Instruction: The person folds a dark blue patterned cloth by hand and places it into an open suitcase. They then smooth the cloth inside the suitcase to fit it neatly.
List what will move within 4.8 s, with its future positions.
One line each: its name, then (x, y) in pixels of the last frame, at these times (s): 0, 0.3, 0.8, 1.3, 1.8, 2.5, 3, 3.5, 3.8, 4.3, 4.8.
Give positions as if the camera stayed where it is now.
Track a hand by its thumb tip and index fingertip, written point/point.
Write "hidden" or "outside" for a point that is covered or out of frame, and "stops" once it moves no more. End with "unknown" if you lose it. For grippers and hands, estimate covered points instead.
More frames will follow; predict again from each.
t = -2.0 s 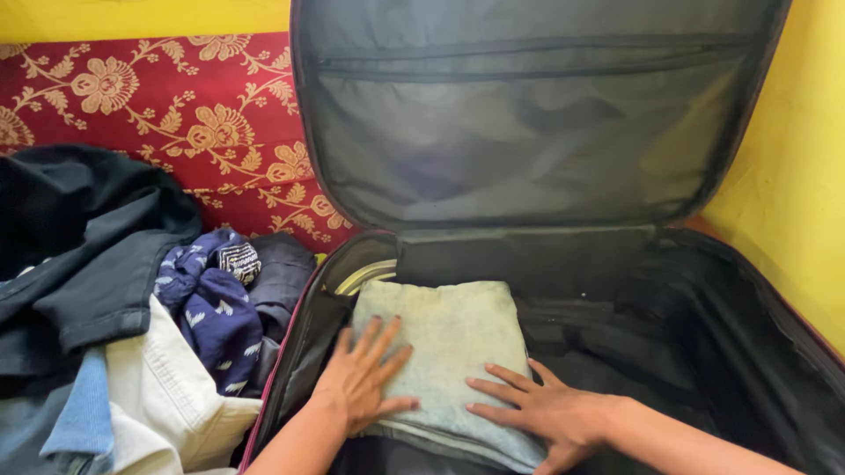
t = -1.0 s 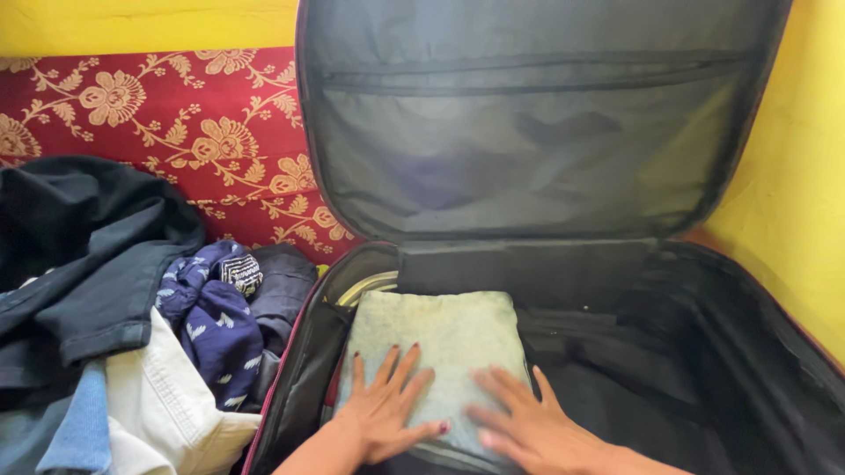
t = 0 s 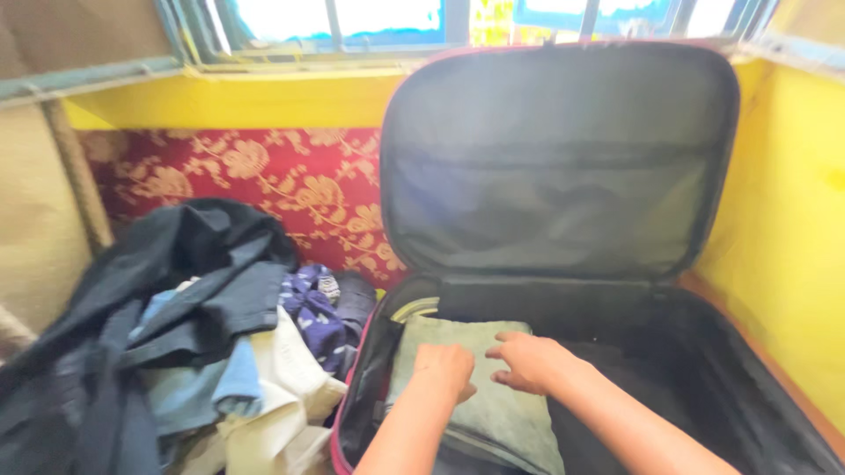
dark blue patterned cloth: (312, 306) (312, 306) (312, 306) (312, 306) (293, 303) (450, 295) (422, 340) (661, 331) (784, 263) (756, 239) outside
left hand: (465, 390)/(458, 377) (487, 330)/(475, 325) (340, 320)/(331, 325) (274, 346)/(269, 339) (285, 350)/(268, 324) (391, 341)/(379, 278) (340, 306)/(354, 279) (685, 203)/(713, 59) (590, 328)/(559, 251) (536, 148)/(531, 147) (576, 142)/(563, 151)
right hand: (497, 380)/(488, 354) (497, 323)/(497, 315) (427, 310)/(431, 305) (327, 336)/(331, 312) (325, 297)/(335, 291) (576, 193)/(567, 191) (501, 377)/(513, 231) (711, 168)/(707, 118) outside outside outside

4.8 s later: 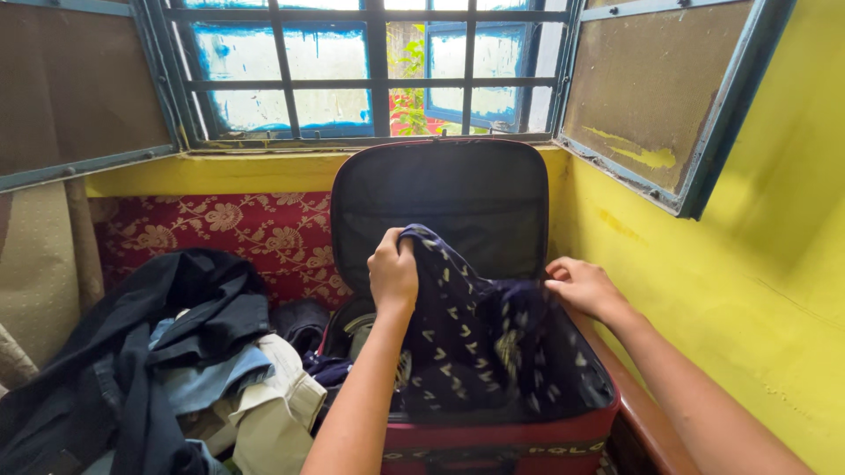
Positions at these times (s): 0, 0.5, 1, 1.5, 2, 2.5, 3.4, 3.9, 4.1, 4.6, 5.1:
dark blue patterned cloth: (465, 336) (458, 346) (470, 324) (439, 325) (413, 309) (438, 336) (475, 297) (466, 324) (450, 325) (476, 296) (511, 318)
left hand: (406, 231)/(408, 233) (446, 230)/(445, 226) (455, 287)/(440, 266) (384, 258)/(386, 249) (317, 243)/(311, 233) (339, 265)/(338, 265) (450, 328)/(444, 303) (412, 300)/(414, 294) (436, 277)/(445, 261) (410, 290)/(404, 287) (476, 322)/(460, 288)
right hand: (545, 283)/(549, 266) (448, 280)/(458, 246) (509, 251)/(503, 241) (518, 306)/(510, 300) (542, 287)/(534, 277) (540, 287)/(521, 293) (512, 226)/(504, 206) (536, 260)/(532, 239) (466, 316)/(461, 270) (510, 239)/(496, 228) (516, 247)/(520, 243)

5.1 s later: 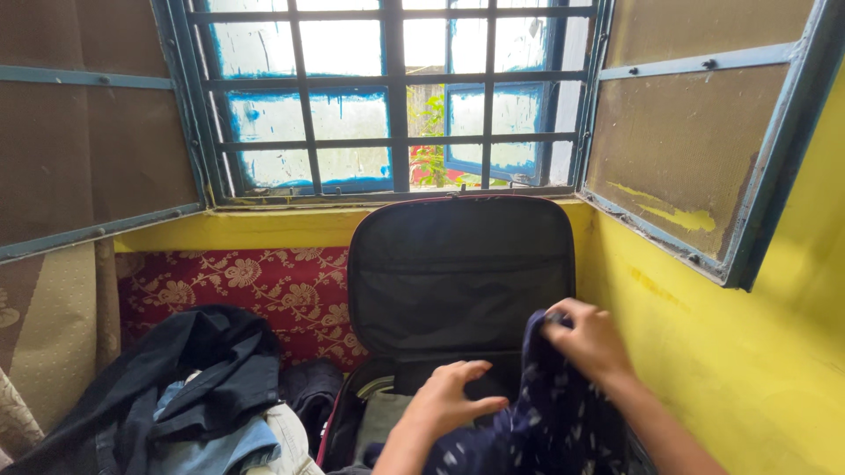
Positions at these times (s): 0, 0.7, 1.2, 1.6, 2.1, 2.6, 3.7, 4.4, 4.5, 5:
dark blue patterned cloth: (548, 416) (517, 395) (505, 402) (463, 430) (466, 423) (465, 464) (524, 419) (532, 414) (534, 413) (533, 404)
left hand: (506, 405)/(487, 363) (426, 364)/(432, 359) (366, 371)/(369, 366) (419, 356)/(435, 334) (411, 379)/(416, 367) (390, 444)/(388, 434) (477, 397)/(477, 383) (479, 402)/(480, 399) (483, 403)/(482, 398) (467, 391)/(465, 391)
right hand: (546, 320)/(551, 313) (563, 292)/(568, 301) (619, 302)/(625, 316) (459, 378)/(462, 331) (503, 340)/(498, 331) outside/(534, 467) (547, 333)/(548, 333) (541, 316)/(544, 320) (541, 316)/(544, 321) (543, 301)/(548, 304)

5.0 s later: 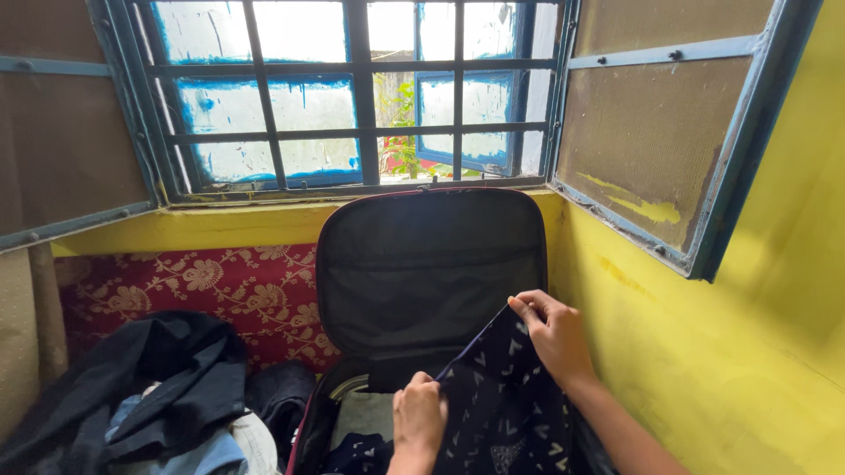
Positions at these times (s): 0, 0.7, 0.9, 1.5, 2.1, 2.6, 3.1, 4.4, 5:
dark blue patterned cloth: (504, 402) (483, 342) (483, 333) (478, 318) (487, 328) (489, 332) (506, 321) (532, 316) (528, 318)
left hand: (439, 390)/(437, 390) (386, 316)/(374, 319) (384, 312)/(376, 315) (341, 334)/(341, 338) (354, 338)/(360, 331) (355, 327)/(351, 329) (388, 348)/(373, 342) (448, 366)/(472, 359) (476, 366)/(459, 368)
right hand: (513, 300)/(517, 303) (526, 193)/(530, 195) (526, 183)/(529, 184) (535, 158)/(539, 157) (557, 191)/(557, 196) (561, 206)/(563, 212) (565, 187)/(567, 192) (539, 156)/(542, 159) (528, 160)/(532, 165)

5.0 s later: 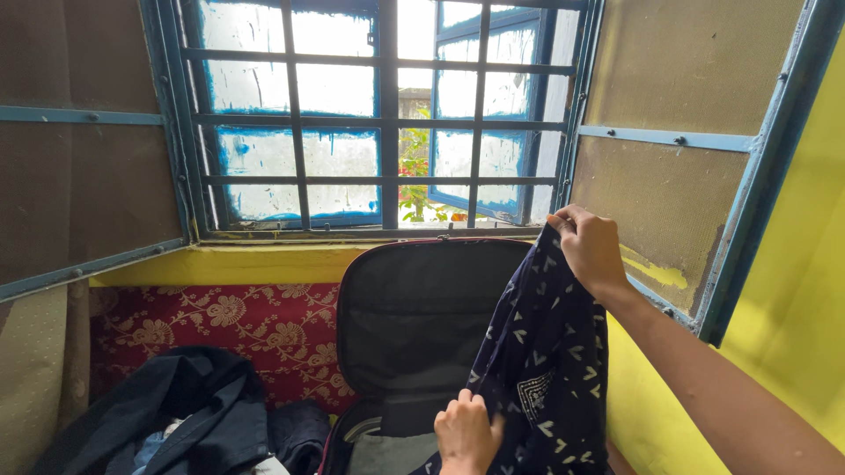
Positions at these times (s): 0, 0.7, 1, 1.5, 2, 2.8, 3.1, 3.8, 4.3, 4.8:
dark blue patterned cloth: (548, 369) (540, 367) (542, 368) (516, 372) (510, 370) (494, 368) (482, 362) (448, 370) (379, 442) (405, 453)
left hand: (494, 414)/(477, 416) (501, 404)/(486, 406) (464, 411)/(467, 409) (366, 379)/(370, 378) (354, 405)/(358, 407) (309, 382)/(314, 383) (301, 343)/(303, 344) (262, 307)/(271, 298) (371, 306)/(381, 286) (407, 314)/(408, 298)
right hand: (551, 218)/(554, 223) (539, 221)/(541, 226) (552, 224)/(554, 229) (581, 237)/(582, 240) (577, 240)/(578, 244) (591, 255)/(596, 259) (607, 253)/(612, 260) (611, 272)/(609, 278) (429, 319)/(436, 286) (410, 328)/(407, 308)

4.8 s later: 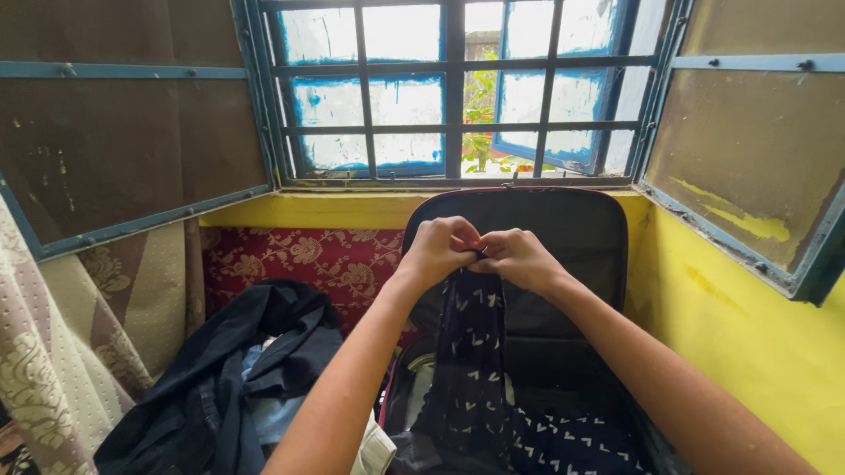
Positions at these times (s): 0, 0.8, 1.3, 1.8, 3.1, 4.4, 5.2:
dark blue patterned cloth: (469, 383) (468, 371) (509, 333) (538, 314) (523, 260) (524, 345) (544, 355)
left hand: (472, 255)/(474, 239) (482, 257)/(472, 240) (485, 286)/(482, 270) (458, 307)/(457, 299) (389, 135)/(393, 137) (471, 291)/(466, 274) (513, 290)/(512, 307)
right hand: (475, 269)/(473, 250) (479, 251)/(476, 246) (560, 176)/(556, 175) (625, 161)/(622, 161) (698, 110)/(697, 98) (536, 248)/(534, 248) (548, 242)/(542, 239)

